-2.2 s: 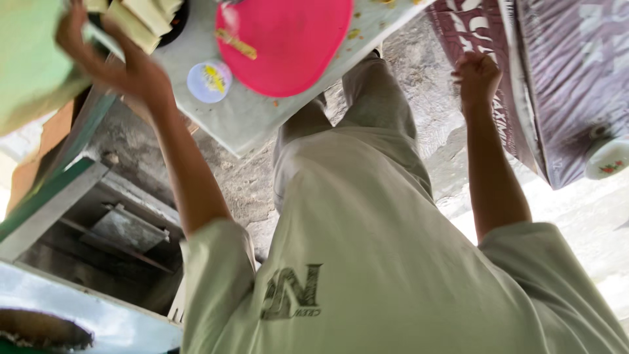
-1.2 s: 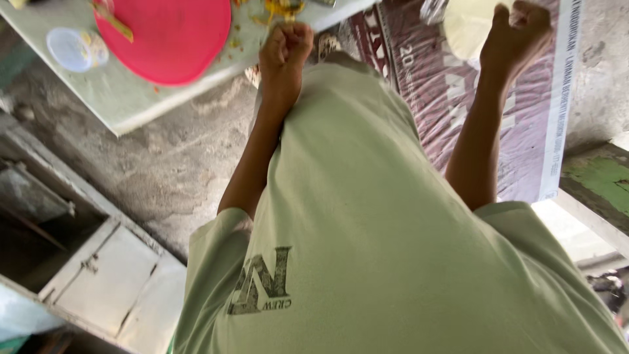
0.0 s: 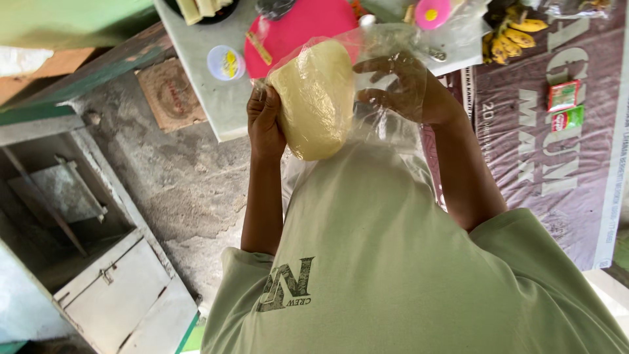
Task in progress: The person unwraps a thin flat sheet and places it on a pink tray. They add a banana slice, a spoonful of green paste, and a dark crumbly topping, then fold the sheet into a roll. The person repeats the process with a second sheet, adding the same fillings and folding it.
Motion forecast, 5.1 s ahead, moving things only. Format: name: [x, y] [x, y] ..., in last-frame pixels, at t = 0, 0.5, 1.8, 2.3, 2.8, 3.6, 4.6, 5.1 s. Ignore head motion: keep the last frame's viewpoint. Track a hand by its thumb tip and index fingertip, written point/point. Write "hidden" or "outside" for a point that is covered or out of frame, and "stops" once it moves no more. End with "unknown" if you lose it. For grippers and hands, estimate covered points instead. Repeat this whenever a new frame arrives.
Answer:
stack of round pale yellow wrappers: [313, 100] [298, 88] [463, 111] [472, 122] [462, 122] [463, 129] [442, 138] [428, 138]
clear plastic bag: [354, 93] [302, 86] [389, 133] [394, 151] [375, 156] [371, 169] [356, 177] [342, 178]
left hand: [269, 91]/[279, 79] [207, 107]/[217, 101] [527, 211]/[456, 182] [522, 225]/[471, 193] [497, 219]/[462, 195] [520, 221]/[475, 194] [451, 227]/[450, 206] [435, 220]/[434, 207]
right hand: [368, 101]/[372, 62] [351, 79]/[344, 65] [526, 171]/[495, 136] [521, 192]/[506, 173] [501, 202]/[487, 189] [508, 208]/[493, 199] [477, 219]/[470, 210] [463, 207]/[463, 198]

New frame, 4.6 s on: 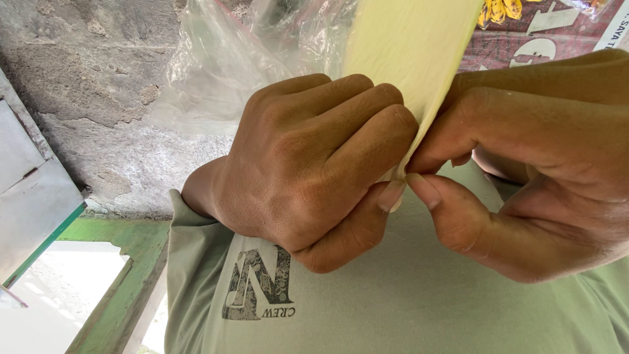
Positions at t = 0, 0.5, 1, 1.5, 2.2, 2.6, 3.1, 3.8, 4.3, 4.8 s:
stack of round pale yellow wrappers: [408, 59] [385, 50] [377, 70] [368, 81] [377, 99] [366, 100] [349, 98] [333, 121] [343, 126] [335, 132]
clear plastic bag: [255, 59] [230, 51] [239, 68] [246, 70] [242, 89] [233, 90] [228, 88] [224, 78] [212, 84] [193, 79]
left hand: [374, 183]/[384, 153] [356, 168]/[362, 148] [354, 163]/[359, 159] [343, 170]/[340, 179] [347, 200]/[342, 190] [348, 196]/[341, 185] [343, 183]/[336, 184] [302, 110]/[325, 173] [307, 104]/[334, 159] [305, 85]/[334, 113]
right hand: [413, 183]/[409, 167] [400, 160]/[406, 147] [396, 168]/[403, 164] [386, 174]/[399, 169] [407, 206]/[410, 140] [397, 195]/[429, 118] [403, 150]/[413, 131] [372, 147]/[380, 131] [385, 113]/[385, 114] [367, 103]/[372, 110]

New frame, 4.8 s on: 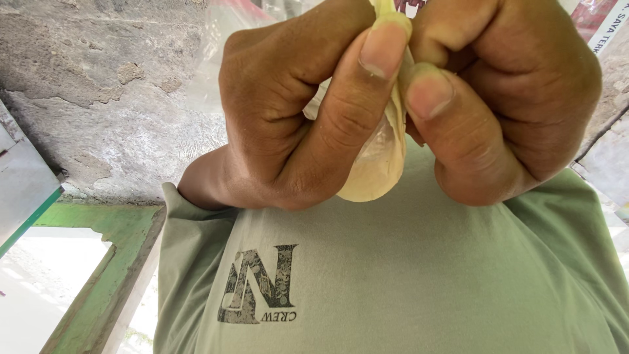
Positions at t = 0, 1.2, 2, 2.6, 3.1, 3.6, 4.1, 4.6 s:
stack of round pale yellow wrappers: [389, 108] outside outside [348, 19] [343, 15] outside [330, 13] [310, 24]
clear plastic bag: [231, 34] outside outside outside outside outside outside outside
single thin translucent wrapper sheet: hidden hidden hidden [368, 47] [351, 24] [344, 14] [351, 74] [342, 54]
left hand: [380, 46]/[389, 87] [333, 22]/[344, 49] [342, 76]/[345, 76] [341, 60]/[342, 72] [353, 53]/[355, 54] [298, 1]/[318, 27] [342, 67]/[320, 76] outside/[295, 28]
right hand: [430, 75]/[425, 85] [366, 43]/[383, 53] [362, 100]/[391, 95] [383, 65]/[384, 83] [352, 48]/[378, 65] [369, 11]/[367, 53] [346, 23]/[355, 54] [353, 3]/[350, 43]

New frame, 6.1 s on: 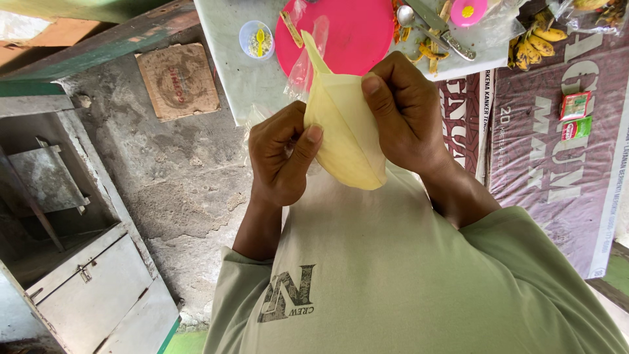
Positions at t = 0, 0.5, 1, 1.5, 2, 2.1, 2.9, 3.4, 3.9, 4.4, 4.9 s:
stack of round pale yellow wrappers: [334, 128] [338, 147] [334, 120] [335, 123] [339, 126] [346, 132] [364, 103] [343, 106] [327, 88] [317, 102] [333, 116]
clear plastic bag: [293, 84] [272, 92] [296, 85] [283, 197] [287, 193] [289, 190] [293, 79] [288, 130] [283, 176] [321, 39] [295, 171]
single thin translucent wrapper sheet: [358, 113] [355, 152] [360, 106] [328, 90] [355, 105] [370, 110] [380, 82] [384, 92] [407, 72] [381, 75] [355, 97]
left hand: [319, 123]/[309, 142] [336, 137]/[320, 143] [312, 117]/[306, 145] [327, 141]/[333, 152] [318, 108]/[336, 113] [319, 110]/[339, 112] [359, 108]/[354, 117] [322, 91]/[337, 95] [281, 104]/[291, 128] [292, 134]/[298, 145] [300, 163]/[310, 131]
right hand: [369, 80]/[366, 95] [330, 109]/[344, 118] [372, 68]/[371, 88] [343, 109]/[351, 120] [356, 96]/[366, 107] [379, 77]/[385, 95] [386, 57]/[389, 80] [403, 36]/[405, 69] outside/[447, 43] [414, 36]/[394, 43] [339, 101]/[345, 103]

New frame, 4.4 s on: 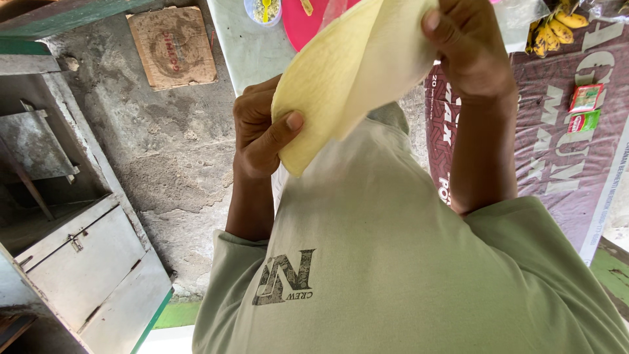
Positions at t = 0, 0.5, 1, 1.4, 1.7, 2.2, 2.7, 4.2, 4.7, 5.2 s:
stack of round pale yellow wrappers: [322, 84] [338, 99] [333, 94] [303, 92] [296, 93] [277, 91] [264, 86] [177, 81] [239, 85] [301, 66]
clear plastic bag: [332, 15] [295, 155] [283, 172] [279, 170] [198, 108] hidden hidden hidden hidden [294, 130]
single thin translucent wrapper sheet: [391, 59] [378, 77] [380, 73] [381, 61] [381, 60] [384, 54] [386, 41] hidden hidden outside
left hand: [295, 116]/[300, 127] [302, 147]/[314, 114] [328, 92]/[329, 65] [300, 95]/[293, 86] [287, 97]/[274, 95] [254, 101]/[243, 95] [224, 101]/[222, 75] [146, 106]/[136, 84] [228, 91]/[225, 79] [291, 73]/[289, 46]
right hand: [430, 20]/[408, 25] [345, 84]/[352, 87] [364, 54]/[369, 55] [389, 27]/[408, 51] [397, 22]/[407, 36] [417, 8]/[419, 17] outside/[457, 14] unknown

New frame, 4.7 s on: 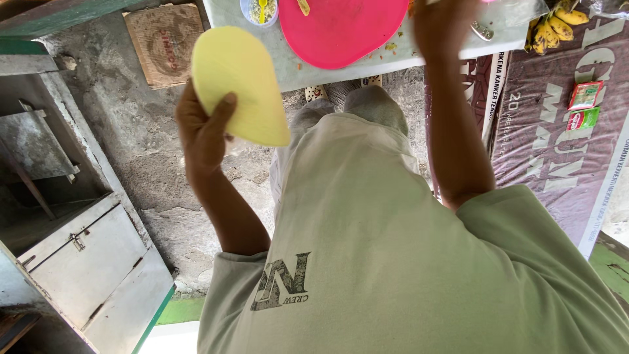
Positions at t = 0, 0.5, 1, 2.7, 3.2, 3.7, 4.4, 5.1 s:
stack of round pale yellow wrappers: [239, 87] [300, 66] [460, 5] hidden hidden outside outside [420, 14]
clear plastic bag: hidden [294, 129] [263, 69] [355, 12] [370, 20] [367, 8] [395, 6] [423, 31]
left hand: [228, 93]/[224, 81] [290, 74]/[287, 46] [273, 38]/[269, 12] [314, 54]/[302, 48] [317, 52]/[310, 37] [319, 37]/[321, 12] [370, 28]/outside [407, 17]/[404, 4]
right hand: outside [352, 60]/[322, 56] [490, 23]/[489, 4] unknown

